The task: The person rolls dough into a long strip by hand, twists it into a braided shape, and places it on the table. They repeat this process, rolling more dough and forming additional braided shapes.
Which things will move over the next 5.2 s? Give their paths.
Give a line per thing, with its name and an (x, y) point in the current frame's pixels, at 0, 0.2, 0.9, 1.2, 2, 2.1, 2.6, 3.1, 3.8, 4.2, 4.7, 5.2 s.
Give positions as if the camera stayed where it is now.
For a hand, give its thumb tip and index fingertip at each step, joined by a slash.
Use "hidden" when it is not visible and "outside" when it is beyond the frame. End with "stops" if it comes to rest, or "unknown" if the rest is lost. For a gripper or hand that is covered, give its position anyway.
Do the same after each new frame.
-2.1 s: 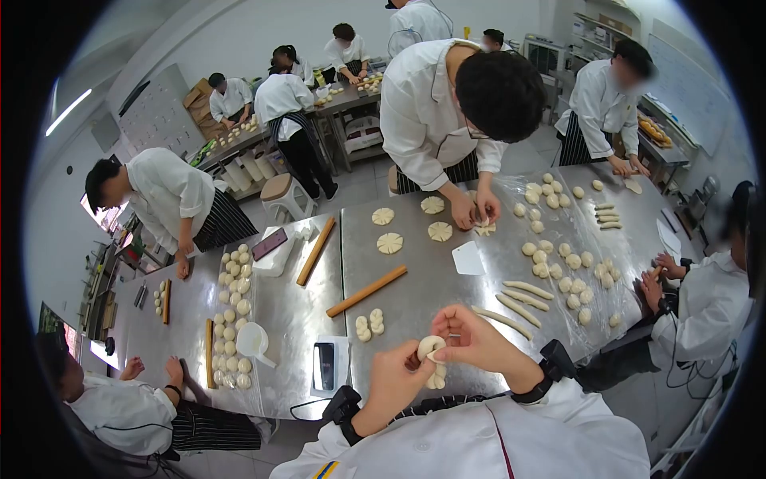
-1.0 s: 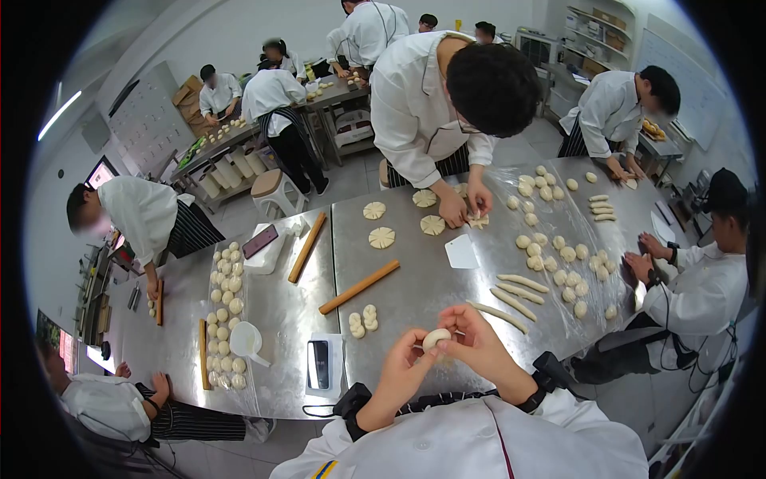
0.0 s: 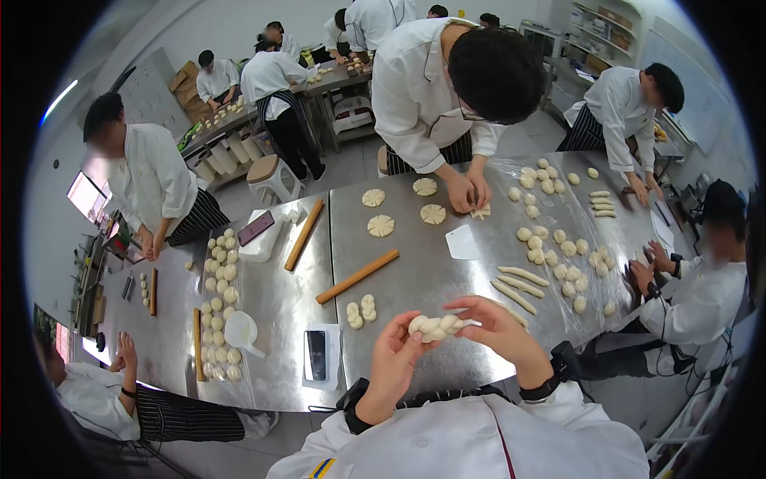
braided dough piece: (436, 326) (434, 328) (407, 333) (402, 331) (385, 302) stops
dough strip for braiding: (513, 315) (513, 315) (513, 315) (513, 315) (513, 315) (513, 315) (513, 315) (502, 314) (456, 369) (450, 369) (451, 347) (443, 368)
left hand: (420, 333)/(418, 313) (424, 340)/(421, 323) (402, 333)/(404, 327) (398, 330)/(399, 326) (381, 337)/(382, 320) (379, 338)/(381, 324) (385, 339)/(389, 326) (481, 306)/(487, 297) (452, 368)/(443, 350) (421, 369)/(412, 349) (406, 353)/(396, 335) (428, 361)/(420, 344)
right hand: (460, 331)/(452, 303) (442, 330)/(438, 308) (403, 323)/(397, 314) (400, 317)/(397, 310) (385, 318)/(384, 292) (382, 321)/(382, 293) (411, 306)/(417, 286) (512, 326)/(514, 321) (459, 372)/(467, 351) (472, 368)/(481, 347) (491, 326)/(495, 312) (436, 359)/(441, 341)

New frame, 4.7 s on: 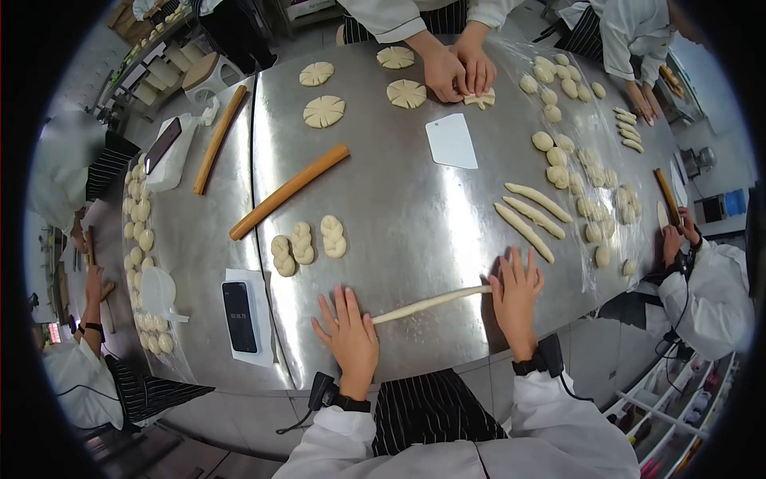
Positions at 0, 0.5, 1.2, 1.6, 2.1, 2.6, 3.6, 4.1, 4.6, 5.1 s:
dough strip for braiding: (431, 303) (419, 333) (410, 285) (417, 322) (470, 408) outside (374, 416) (411, 387) (416, 405) (439, 463)
left hand: (362, 318)/(346, 292) (396, 327)/(383, 303) (363, 336)/(352, 320) (386, 310)/(398, 297) (455, 448)/(476, 403) outside outside/(362, 455) (433, 449)/(427, 392) (411, 424)/(398, 413) outside
right hand: (493, 280)/(501, 258) (409, 327)/(415, 300) (463, 296)/(466, 273) (477, 367)/(480, 357) (568, 356)/(592, 320) outside outside/(375, 446) (414, 452)/(415, 412) outside/(447, 470) outside

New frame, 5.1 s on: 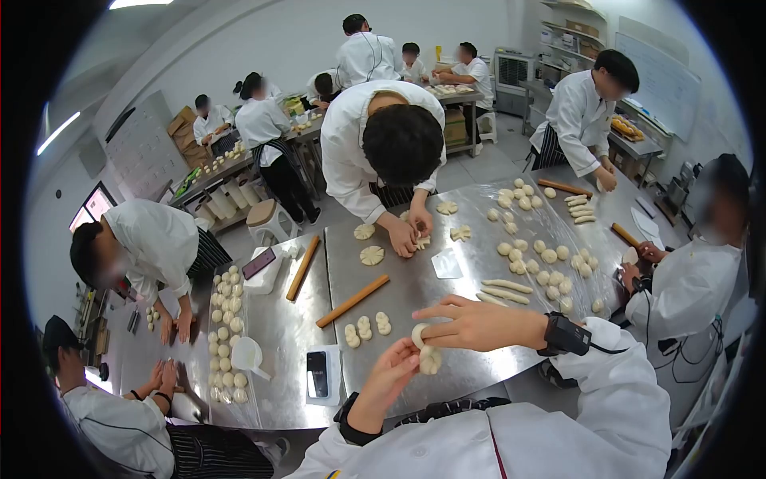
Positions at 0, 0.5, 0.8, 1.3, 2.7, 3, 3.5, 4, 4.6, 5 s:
dough strip for braiding: (427, 350) (418, 356) (415, 352) (422, 352) (422, 331) (426, 334) (435, 336) (412, 326) (400, 321) (399, 320)
left hand: (417, 354)/(424, 339) (409, 343)/(419, 337) (406, 338)/(415, 333) (421, 345)/(424, 339) (413, 336)/(410, 321) (419, 335)/(417, 325) (428, 336)/(427, 327) (402, 320)/(404, 318) (385, 336)/(381, 329) (379, 347)/(383, 342)
right hand: (451, 341)/(431, 342) (456, 319)/(438, 288) (433, 354)/(424, 344) (424, 352)/(416, 321) (436, 335)/(428, 326) (437, 332)/(430, 316) (432, 326)/(427, 310) (409, 316)/(405, 309) (401, 315)/(402, 307) (393, 337)/(395, 311)

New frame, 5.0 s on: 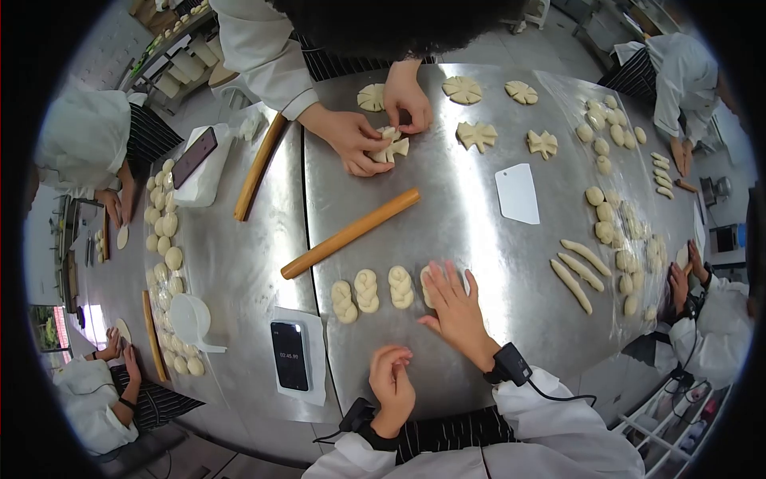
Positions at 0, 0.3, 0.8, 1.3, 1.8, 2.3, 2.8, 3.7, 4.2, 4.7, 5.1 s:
dough strip for braiding: (573, 285) (573, 285) (569, 280) (519, 348) (505, 374) (512, 349) (507, 363) (502, 363) (513, 344) (529, 406) outside
left hand: (397, 357)/(406, 352) (408, 363)/(419, 361) (488, 365)/(501, 354) (499, 360)/(501, 346) (500, 379)/(493, 359) (485, 350)/(473, 323) (482, 354)/(473, 332) (450, 357)/(434, 334) (498, 387)/(498, 377) (520, 408)/(532, 388) outside/(608, 460)
right hand: (418, 321)/(427, 275) (415, 327)/(420, 283) (577, 300)/(586, 288) (539, 360)/(539, 349) (509, 376)/(520, 352) (539, 321)/(554, 297) (525, 337)/(530, 318) (539, 352)/(556, 329) (567, 346)/(570, 340) (584, 391)/(582, 383) outside

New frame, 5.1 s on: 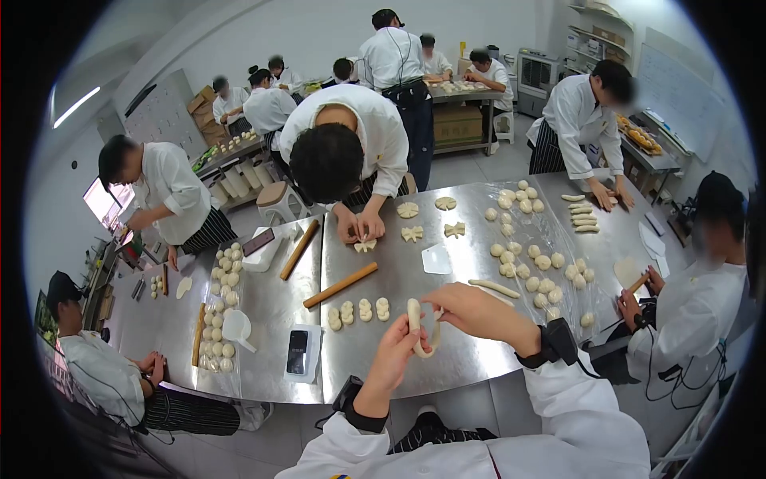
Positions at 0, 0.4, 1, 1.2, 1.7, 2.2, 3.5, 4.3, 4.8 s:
dough strip for braiding: (421, 335) (408, 326) (390, 295) (395, 296) (419, 291) (438, 304) (437, 328) (431, 335) (430, 332)
left hand: (418, 328)/(425, 313) (409, 315)/(420, 321) (377, 284)/(393, 280) (381, 281)/(396, 276) (408, 281)/(417, 270) (428, 296)/(432, 282) (438, 326)/(435, 315) (430, 323)/(437, 324) (422, 317)/(430, 316)
right hand: (441, 319)/(426, 301) (406, 318)/(395, 304) (401, 298)/(388, 293) (405, 303)/(399, 285) (422, 294)/(429, 271) (452, 300)/(448, 281) (451, 324)/(447, 328) (462, 325)/(442, 324) (447, 335)/(438, 324)

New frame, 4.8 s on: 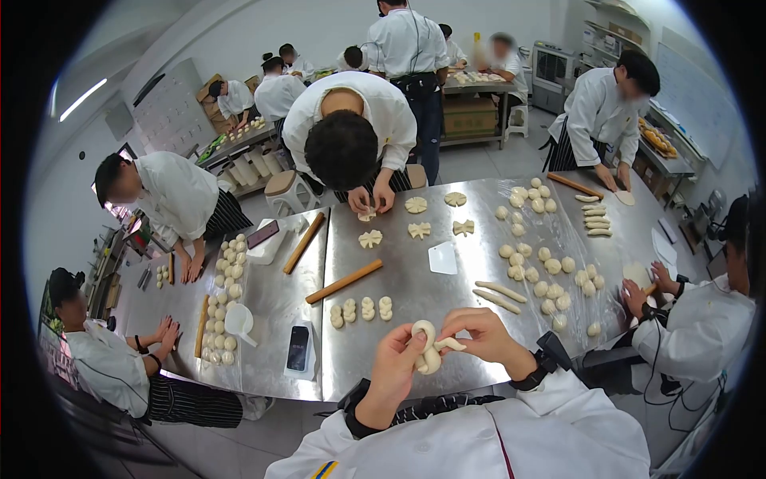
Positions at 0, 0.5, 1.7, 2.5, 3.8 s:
dough strip for braiding: (427, 347) (429, 348) (430, 348) (416, 327) (398, 297)
left hand: (420, 332)/(429, 330) (424, 342)/(426, 336) (423, 335)/(430, 336) (405, 324)/(406, 316) (394, 321)/(396, 306)
right hand: (445, 351)/(437, 340) (432, 351)/(432, 333) (437, 337)/(435, 330) (425, 340)/(422, 322) (410, 295)/(411, 290)

